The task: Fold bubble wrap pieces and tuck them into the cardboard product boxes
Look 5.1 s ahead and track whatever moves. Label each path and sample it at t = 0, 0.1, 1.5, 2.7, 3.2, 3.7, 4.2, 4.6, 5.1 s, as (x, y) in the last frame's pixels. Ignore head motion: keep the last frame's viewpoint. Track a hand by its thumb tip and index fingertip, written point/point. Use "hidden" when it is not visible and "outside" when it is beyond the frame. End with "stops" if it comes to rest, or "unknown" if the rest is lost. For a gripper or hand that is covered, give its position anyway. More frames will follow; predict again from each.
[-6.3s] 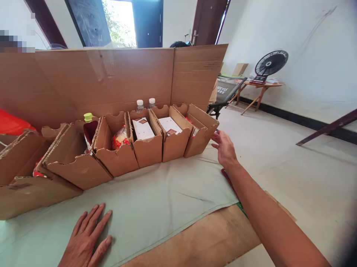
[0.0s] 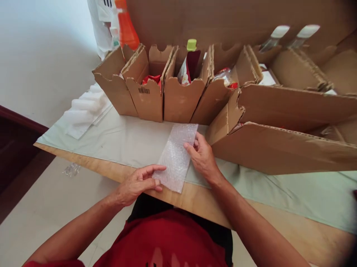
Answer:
cardboard box with red snack packets: (287, 132) (287, 132) (287, 132) (287, 132) (287, 132) (287, 132) (287, 132) (290, 145) (293, 145)
bubble wrap piece: (177, 157) (177, 159) (184, 153) (181, 163) (180, 159) (210, 199) outside outside (348, 135)
left hand: (162, 182)/(165, 170) (159, 179)/(162, 171) (168, 166)/(172, 154) (169, 167)/(173, 158) (167, 168)/(168, 160) (204, 195)/(213, 197) (249, 139)/(286, 131) (247, 146)/(278, 148) (249, 147)/(276, 150)
right hand: (185, 146)/(188, 135) (189, 160)/(195, 141) (194, 176)/(184, 171) (193, 173)/(189, 168) (191, 163)/(187, 160) (212, 208)/(209, 182) outside (301, 131)/(304, 138) (289, 138)/(289, 145)

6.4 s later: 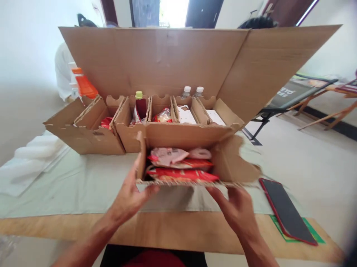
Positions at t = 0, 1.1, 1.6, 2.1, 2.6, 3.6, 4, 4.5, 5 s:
cardboard box with red snack packets: (192, 159) (269, 206) outside (280, 147) (247, 130) (248, 128) (238, 124) stops
cardboard box with white carton: (220, 115) (220, 115) (220, 115) (220, 115) (220, 115) (220, 115) (216, 128) (256, 191) (251, 204)
left hand: (154, 182)/(149, 164) (214, 183)/(207, 167) (209, 197)/(211, 180) (209, 198)/(213, 187) (208, 197)/(213, 188) (209, 197)/(212, 187) (207, 195)/(211, 184) (186, 189)/(190, 170) (198, 183)/(197, 160)

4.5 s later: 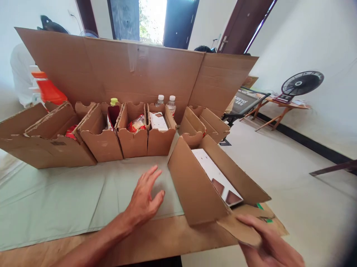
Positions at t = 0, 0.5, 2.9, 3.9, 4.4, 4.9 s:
cardboard box with white carton: (212, 183) (211, 197) (149, 154) stops
bubble wrap piece: hidden hidden (37, 191) (118, 211) (126, 211) (141, 206)
left hand: (158, 191)/(161, 172) (167, 184)/(167, 162) (22, 217)/(18, 216) (110, 213)/(118, 207) (95, 214)/(96, 217) (98, 205)/(98, 203)
right hand: (237, 225)/(237, 214) (206, 225)/(220, 211) (122, 217)/(121, 206) (142, 222)/(137, 210) (161, 201)/(161, 194) (178, 202)/(184, 193)

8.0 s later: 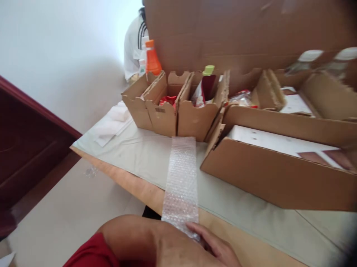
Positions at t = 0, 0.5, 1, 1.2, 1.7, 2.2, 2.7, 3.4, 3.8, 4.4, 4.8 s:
bubble wrap piece: hidden hidden (175, 196) (177, 171) (176, 170) (179, 171) (179, 172) (181, 170) (179, 176) (176, 178) (173, 172)

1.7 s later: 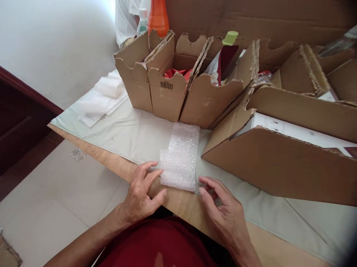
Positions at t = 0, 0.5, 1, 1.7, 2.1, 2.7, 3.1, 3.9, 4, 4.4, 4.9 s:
cardboard box with white carton: (287, 147) (287, 147) (287, 147) (287, 147) (287, 147) (287, 147) (287, 147) (287, 147) (287, 147) (287, 147) (305, 158)
bubble wrap piece: (181, 159) (183, 160) (183, 160) (187, 158) (185, 164) (181, 167) (177, 159) (185, 188) (189, 192) (225, 219) outside
left hand: (162, 186)/(166, 171) (166, 184)/(174, 175) (160, 184)/(172, 178) (167, 168)/(171, 161) (166, 176)/(174, 169) (169, 173)/(175, 168) (163, 167)/(162, 153) (183, 193)/(174, 158) (187, 194)/(178, 160) (206, 189)/(208, 165) (252, 148)/(263, 142)
right hand: (201, 186)/(197, 178) (196, 183)/(190, 175) (188, 195)/(187, 182) (191, 188)/(187, 179) (191, 187)/(186, 179) (191, 187)/(188, 174) (190, 172)/(183, 163) (196, 203)/(201, 180) (204, 208)/(202, 185) (255, 222)/(237, 209) unknown

